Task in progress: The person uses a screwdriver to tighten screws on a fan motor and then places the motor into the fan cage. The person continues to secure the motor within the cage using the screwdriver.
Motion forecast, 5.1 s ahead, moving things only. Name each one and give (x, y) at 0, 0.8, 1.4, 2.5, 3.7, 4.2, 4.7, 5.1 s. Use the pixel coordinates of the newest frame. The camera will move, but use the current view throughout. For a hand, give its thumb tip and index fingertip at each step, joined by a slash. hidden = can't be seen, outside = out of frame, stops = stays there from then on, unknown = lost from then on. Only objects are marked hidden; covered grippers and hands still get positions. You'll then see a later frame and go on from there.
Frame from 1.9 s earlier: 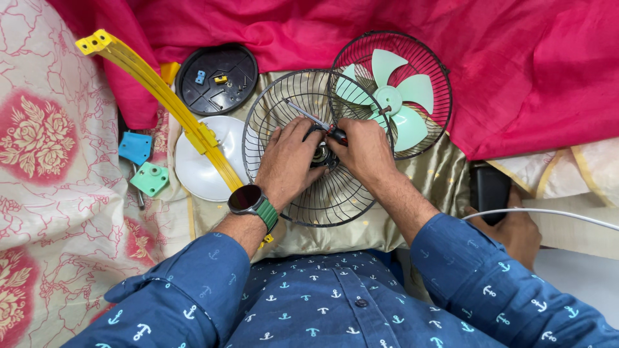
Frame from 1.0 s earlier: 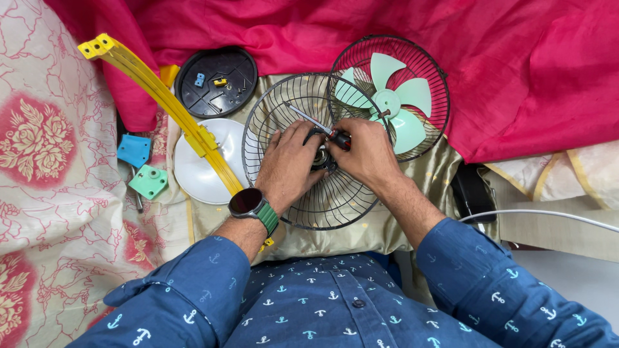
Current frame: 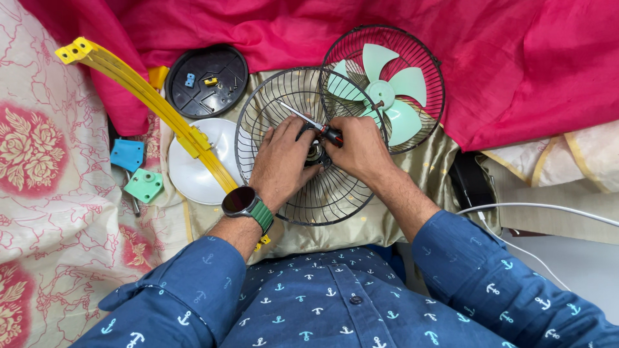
screwdriver with red and black handle: (326, 131) (325, 131) (338, 120) (341, 89) (327, 118) (319, 121) (305, 130) (304, 130)
black wire fan cage with motor and yellow arm: (311, 148) (312, 148) (310, 147) (293, 158) (290, 158) stops
left hand: (317, 171)/(313, 131) (316, 172)/(310, 133) (316, 171)/(312, 132) (310, 158)/(304, 145) (305, 153)/(300, 149) stops
right hand: (328, 142)/(333, 135) (327, 141)/(332, 133) (325, 129)/(344, 135) (352, 100)/(377, 56) (325, 114)/(340, 68) (312, 124)/(330, 74) (316, 122)/(300, 88) (309, 121)/(300, 87)

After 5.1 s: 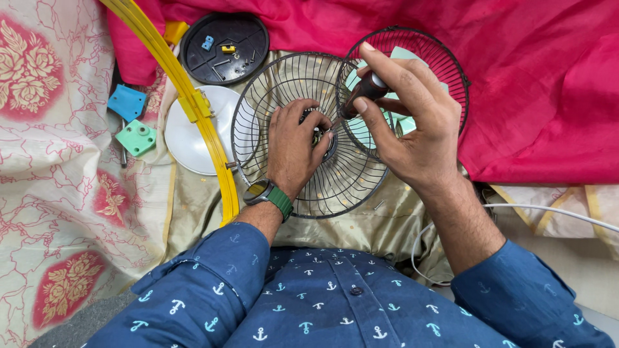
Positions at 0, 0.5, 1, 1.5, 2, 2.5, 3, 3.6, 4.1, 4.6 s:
right hand: (359, 97)/(367, 53) (359, 91)/(370, 48) (354, 93)/(366, 43) (352, 94)/(360, 48) (346, 102)/(345, 52) (343, 102)/(345, 49) (341, 103)/(341, 49) (345, 101)/(340, 50) (344, 90)/(345, 36) (350, 97)/(352, 44)

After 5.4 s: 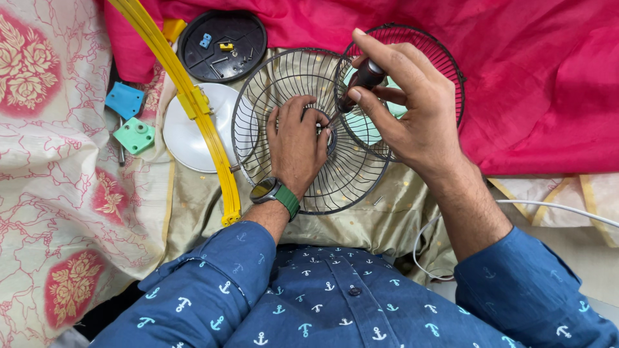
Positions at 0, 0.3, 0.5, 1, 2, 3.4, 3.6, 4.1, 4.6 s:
screwdriver with red and black handle: (350, 99) (351, 98) (357, 97) (368, 96) (353, 96) (344, 92) (337, 93) (343, 91) (347, 96)
right hand: (351, 91)/(359, 38) (352, 90)/(360, 38) (360, 88)/(372, 35) (371, 88)/(388, 34) (354, 92)/(365, 39) (358, 93)/(343, 41) (335, 98)/(330, 53) (359, 81)/(350, 28) (346, 90)/(340, 44)

